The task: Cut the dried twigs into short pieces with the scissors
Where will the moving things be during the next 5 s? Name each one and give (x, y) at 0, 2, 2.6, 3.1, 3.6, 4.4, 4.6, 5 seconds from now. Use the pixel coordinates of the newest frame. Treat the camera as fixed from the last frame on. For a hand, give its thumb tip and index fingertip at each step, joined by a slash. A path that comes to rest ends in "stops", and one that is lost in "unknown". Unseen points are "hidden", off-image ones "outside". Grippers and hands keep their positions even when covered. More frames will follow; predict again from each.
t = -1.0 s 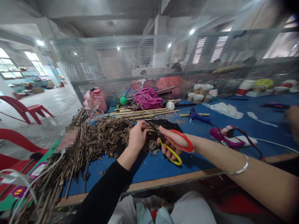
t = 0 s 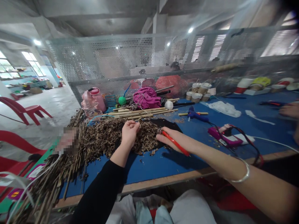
scissors with red and yellow handles: hidden hidden (170, 121) (170, 121) (173, 118) (168, 128) (159, 133) (158, 134)
small pile of dried twig pieces: (145, 137) (145, 135) (149, 133) (147, 130) (144, 135) (149, 131) (148, 133) (148, 131)
left hand: (140, 123)/(135, 124) (136, 148)/(126, 133) (137, 134)/(141, 128) (150, 138)/(150, 140) (168, 147)/(168, 150) (143, 123)/(143, 128) (147, 122)/(146, 125) (151, 124)/(149, 126)

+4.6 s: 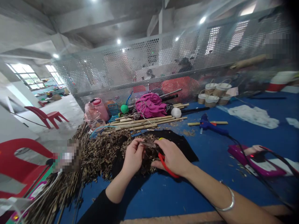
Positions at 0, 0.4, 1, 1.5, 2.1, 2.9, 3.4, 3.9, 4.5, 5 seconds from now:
scissors with red and yellow handles: (160, 154) (159, 156) (159, 155) (167, 145) (167, 146) (166, 145) (164, 149) (163, 153) (161, 157) (160, 156)
left hand: (145, 142)/(145, 144) (150, 146)/(148, 146) (145, 144)/(146, 148) (137, 177)/(129, 151) (133, 156)/(133, 153) (128, 156)/(134, 147) (137, 144)/(135, 141) (145, 142)/(143, 139) (145, 146)/(139, 146) (144, 145)/(139, 145)
right hand: (152, 162)/(154, 144) (150, 168)/(151, 147) (152, 164)/(153, 147) (159, 152)/(160, 137) (159, 151)/(160, 139) (159, 150)/(160, 140) (157, 156)/(158, 141) (157, 167)/(156, 143) (153, 165)/(154, 148) (152, 159)/(157, 153)

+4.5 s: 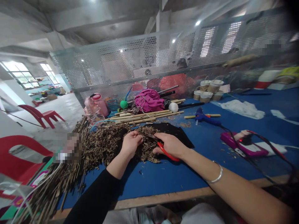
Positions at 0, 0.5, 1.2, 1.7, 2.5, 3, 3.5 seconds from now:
left hand: (145, 135)/(139, 135) (144, 134)/(139, 135) (146, 136)/(141, 136) (147, 138)/(143, 138) (139, 134)/(136, 129) (144, 138)/(140, 134) (144, 134)/(137, 132)

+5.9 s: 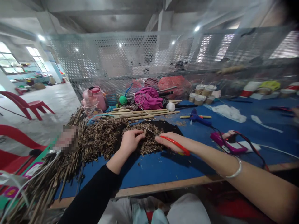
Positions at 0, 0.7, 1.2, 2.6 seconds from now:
scissors with red and yellow handles: (165, 139) (165, 140) (164, 142) (165, 145)
left hand: (144, 135)/(144, 132) (142, 134)/(144, 133) (138, 132)/(140, 130) (139, 132)/(139, 125)
right hand: (155, 138)/(165, 145) (154, 136)/(160, 145) (154, 135)/(159, 146) (156, 133)/(159, 148)

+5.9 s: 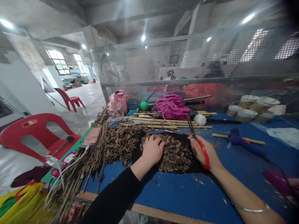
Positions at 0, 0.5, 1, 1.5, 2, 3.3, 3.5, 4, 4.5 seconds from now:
scissors with red and yellow handles: (197, 144) (197, 154) (200, 172) (195, 167) (224, 185) (189, 164) (186, 162) (196, 167) (203, 171)
left hand: (164, 142)/(163, 140) (166, 148)/(156, 135) (168, 150)/(166, 140) (161, 142)/(160, 138) (160, 133)/(169, 132) (162, 152)/(166, 151) (161, 152)/(166, 153) (152, 147)/(155, 140) (165, 153)/(162, 141)
right hand: (190, 139)/(187, 139) (189, 144)/(186, 152) (189, 151)/(188, 174) (183, 147)/(182, 170) (213, 160)/(205, 184) (177, 144)/(180, 168) (173, 147)/(179, 166) (180, 151)/(186, 169) (191, 149)/(191, 175)

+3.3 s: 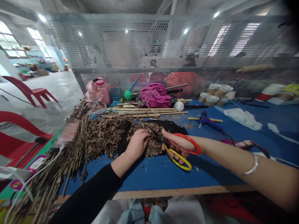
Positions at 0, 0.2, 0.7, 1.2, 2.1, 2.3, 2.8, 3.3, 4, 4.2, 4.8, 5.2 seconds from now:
scissors with red and yellow handles: (172, 145) (169, 144) (177, 147) (183, 149) (179, 146) (186, 150) (167, 148) (168, 147) (164, 150) (162, 151) (161, 149) (160, 149)
left hand: (148, 138)/(152, 137) (147, 139)/(152, 139) (138, 135)/(140, 128) (151, 139)/(148, 128) (142, 129)/(144, 129) (146, 136)/(138, 129) (144, 140)/(144, 136) (145, 140)/(144, 134) (147, 128)/(144, 128) (150, 130)/(147, 131) (151, 132)/(147, 133) (153, 134)/(149, 135)
right hand: (161, 129)/(164, 150) (158, 132)/(164, 149) (164, 135)/(169, 150) (174, 132)/(173, 154) (168, 130)/(168, 147) (175, 131)/(174, 152) (156, 134)/(161, 153) (155, 139)/(162, 151) (154, 145)/(158, 151) (152, 148)/(159, 149) (152, 147)/(157, 147) (151, 148)/(158, 143)

